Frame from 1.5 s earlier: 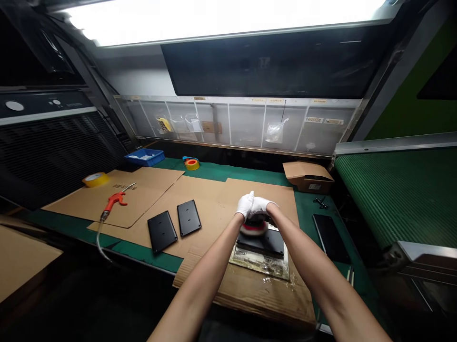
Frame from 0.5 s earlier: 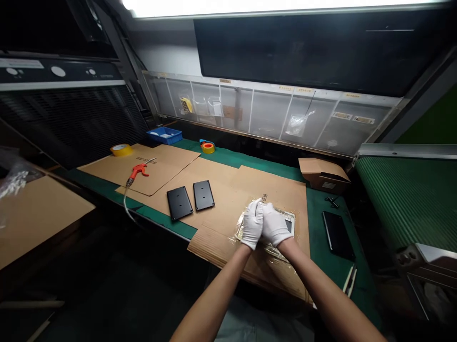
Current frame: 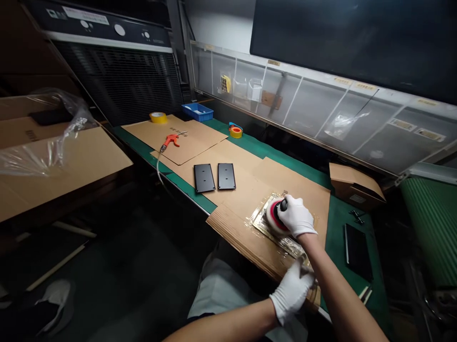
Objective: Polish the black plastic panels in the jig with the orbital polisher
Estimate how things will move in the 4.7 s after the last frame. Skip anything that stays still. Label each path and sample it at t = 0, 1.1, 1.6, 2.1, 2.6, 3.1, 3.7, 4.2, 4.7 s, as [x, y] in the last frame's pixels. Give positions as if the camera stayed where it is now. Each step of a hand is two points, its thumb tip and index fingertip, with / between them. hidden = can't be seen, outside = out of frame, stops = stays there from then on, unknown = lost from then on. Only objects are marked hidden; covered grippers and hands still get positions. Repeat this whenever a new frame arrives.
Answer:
orbital polisher with red and white pad: [278, 215] [282, 221] [296, 224] [293, 219] [289, 216] [287, 215] [285, 218] stops
left hand: [318, 275]/[315, 259] [309, 247]/[312, 244] [329, 265]/[322, 253] [334, 262]/[328, 255] [322, 246]/[322, 245] [319, 243]/[318, 238] [312, 234]/[316, 237] [321, 243]/[317, 238] [318, 239]/[316, 237]
right hand: [281, 208]/[284, 205] [282, 215]/[287, 211] [294, 221]/[299, 214] [292, 216]/[297, 210] [288, 210]/[292, 206] [287, 210]/[291, 205] [285, 211]/[289, 206] stops

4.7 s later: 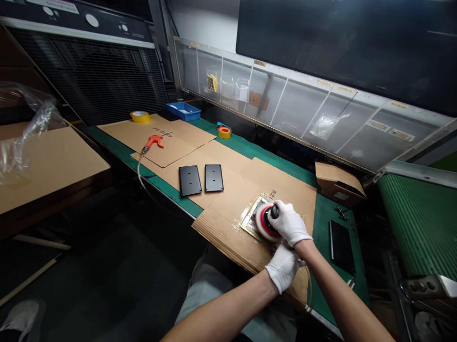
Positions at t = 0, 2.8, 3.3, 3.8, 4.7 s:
orbital polisher with red and white pad: [271, 219] hidden [283, 226] [286, 235] [308, 217]

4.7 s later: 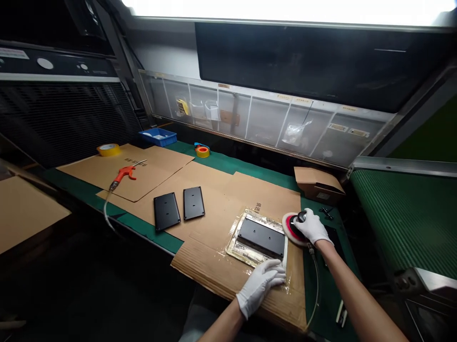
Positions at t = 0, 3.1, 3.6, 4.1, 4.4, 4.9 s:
orbital polisher with red and white pad: [298, 225] [309, 231] stops
black plastic panel: hidden [240, 304] outside outside outside outside
utility knife: [342, 313] hidden [374, 314] [301, 310] [289, 292] outside
left hand: [282, 272]/[281, 265] [238, 288]/[247, 294] [237, 325]/[245, 332] unknown

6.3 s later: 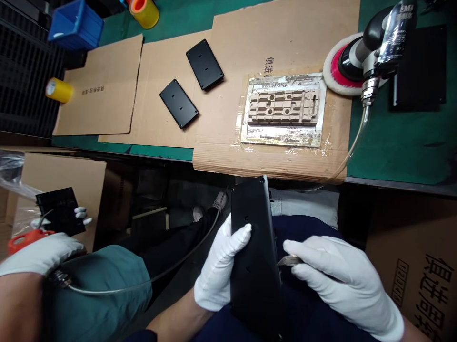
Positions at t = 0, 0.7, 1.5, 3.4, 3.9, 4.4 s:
orbital polisher with red and white pad: [366, 57] [366, 57] [366, 57] [366, 57] [347, 58] [343, 69]
black plastic panel: [255, 255] [255, 102] [274, 99] [271, 109] stops
utility knife: [296, 260] [369, 178] [421, 120] [409, 129] stops
left hand: [257, 225]/[252, 203] [254, 103]/[255, 72] [294, 108]/[295, 82] [287, 108]/[298, 77] [292, 137]/[293, 109] [246, 134]/[238, 116]

